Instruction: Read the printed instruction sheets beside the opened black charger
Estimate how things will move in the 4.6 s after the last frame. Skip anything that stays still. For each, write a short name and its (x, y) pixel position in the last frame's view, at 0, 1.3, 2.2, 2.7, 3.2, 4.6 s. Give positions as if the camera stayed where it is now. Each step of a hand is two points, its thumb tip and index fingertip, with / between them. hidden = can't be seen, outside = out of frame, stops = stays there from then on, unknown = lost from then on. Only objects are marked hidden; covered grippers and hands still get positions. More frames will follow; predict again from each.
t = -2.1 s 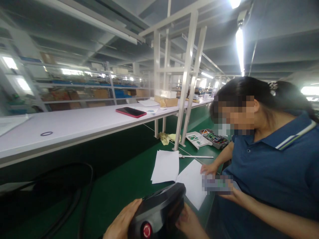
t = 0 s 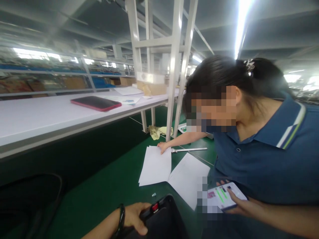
black charger with red button: (159, 223) (151, 225) outside outside (162, 238) outside
left hand: (143, 236)/(157, 219) outside/(139, 230) outside/(157, 237) unknown
right hand: (235, 194)/(227, 194) (153, 196)/(151, 193) unknown

